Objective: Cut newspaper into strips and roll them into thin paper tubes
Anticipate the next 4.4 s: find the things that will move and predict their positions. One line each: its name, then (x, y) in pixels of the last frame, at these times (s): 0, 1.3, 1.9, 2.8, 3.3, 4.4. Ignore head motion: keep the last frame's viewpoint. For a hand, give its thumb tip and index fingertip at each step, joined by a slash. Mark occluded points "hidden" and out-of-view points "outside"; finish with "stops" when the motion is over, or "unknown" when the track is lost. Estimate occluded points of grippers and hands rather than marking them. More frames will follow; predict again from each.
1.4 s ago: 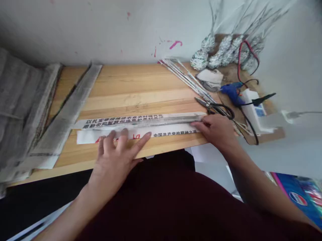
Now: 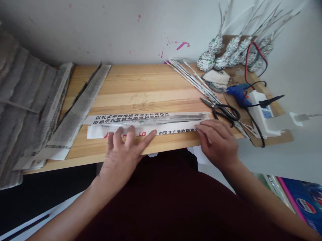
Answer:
left hand: (137, 152)/(155, 131) (135, 152)/(154, 131) (135, 153)/(153, 131) (136, 151)/(150, 133) (133, 151)/(145, 133) (117, 156)/(115, 132)
right hand: (200, 131)/(194, 127) (185, 151)/(178, 131) (209, 143)/(214, 121) (154, 155)/(146, 139) (155, 153)/(148, 139) (155, 151)/(148, 139)

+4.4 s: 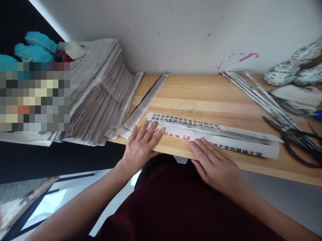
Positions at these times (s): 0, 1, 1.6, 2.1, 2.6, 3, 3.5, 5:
folded newspaper strip with red lettering: (194, 133) (196, 133) (200, 132) (198, 132) (199, 133) (197, 133) (198, 132) (196, 136)
left hand: (159, 150)/(164, 129) (153, 147)/(147, 125) (184, 160)/(191, 139) (170, 153)/(166, 128) (162, 136)/(166, 126) (178, 122)/(177, 119) (184, 124)/(183, 125) (151, 128)/(159, 125)
right hand: (196, 158)/(192, 144) (196, 158)/(191, 143) (193, 160)/(190, 144) (239, 166)/(250, 145) (254, 162)/(255, 151) (248, 160)/(247, 152) (245, 160)/(242, 153) (268, 150)/(249, 141)

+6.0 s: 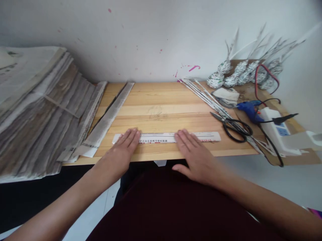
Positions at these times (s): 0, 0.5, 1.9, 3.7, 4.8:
folded newspaper strip with red lettering: (165, 138) (164, 138) (132, 86) hidden (107, 68)
black-handled scissors: (232, 126) (232, 126) (229, 125) (159, 124) (162, 118)
left hand: (124, 149)/(142, 133) (155, 162)/(147, 134) (132, 132)/(131, 135) unknown
right hand: (173, 166)/(175, 136) (166, 164)/(170, 136) (233, 129)/(231, 123) (149, 129)/(153, 130) (152, 116)/(156, 125)

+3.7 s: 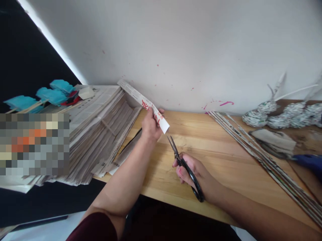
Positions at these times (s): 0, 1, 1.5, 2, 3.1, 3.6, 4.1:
folded newspaper strip with red lettering: hidden (147, 104) (146, 103) (144, 103) (148, 100) (145, 97) (147, 103)
black-handled scissors: (185, 167) (190, 162) (194, 157) (193, 163) (194, 161) (192, 159) (189, 162)
right hand: (173, 171)/(176, 168) (179, 159)/(180, 164) (186, 154)/(183, 164) (191, 156)/(179, 169) (187, 153)/(179, 168) (180, 154)/(185, 169) (182, 156)/(180, 169)

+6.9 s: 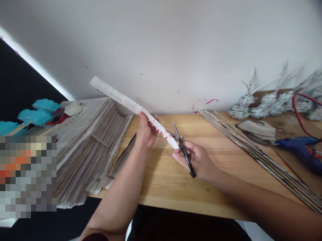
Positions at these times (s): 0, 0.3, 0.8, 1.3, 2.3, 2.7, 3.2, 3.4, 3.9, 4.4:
folded newspaper strip with red lettering: (138, 110) (139, 110) (137, 113) (136, 113) (146, 114) (146, 114) (146, 111) (147, 111) (153, 114) (155, 115)
black-handled scissors: (185, 151) (184, 151) (182, 159) (181, 165) (183, 159) (183, 158) (183, 157) (184, 157) (186, 154) (188, 152)
left hand: (139, 110)/(151, 115) (141, 109)/(152, 114) (137, 108)/(144, 117) (136, 109)/(143, 116) (147, 110)/(153, 118) (147, 111)/(153, 118) (148, 109)/(154, 120) (150, 109)/(156, 120) (156, 112)/(161, 123) (170, 123)/(164, 123)
right hand: (172, 156)/(177, 154) (173, 155)/(177, 153) (171, 168)/(178, 165) (171, 172)/(179, 170) (174, 158)/(174, 167) (175, 156)/(174, 166) (175, 157)/(174, 167) (175, 156)/(177, 167) (176, 151)/(176, 161) (181, 146)/(176, 160)

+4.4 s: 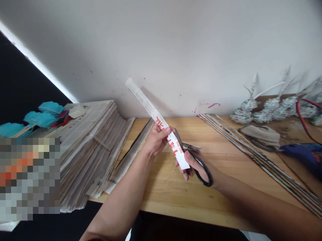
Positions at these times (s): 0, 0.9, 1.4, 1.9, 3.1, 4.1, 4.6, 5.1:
folded newspaper strip with red lettering: (158, 119) (155, 117) (161, 126) (161, 126) (166, 135) (171, 142) (166, 144) (177, 150)
black-handled scissors: (191, 157) (188, 156) hidden hidden (187, 160) (185, 161) (184, 162) hidden
left hand: (173, 127)/(167, 127) (171, 130)/(165, 124) (167, 125)/(164, 126) (168, 125)/(164, 126) (167, 123)/(165, 126) (168, 125)/(167, 128) (159, 119)/(160, 121) (170, 127)/(168, 128)

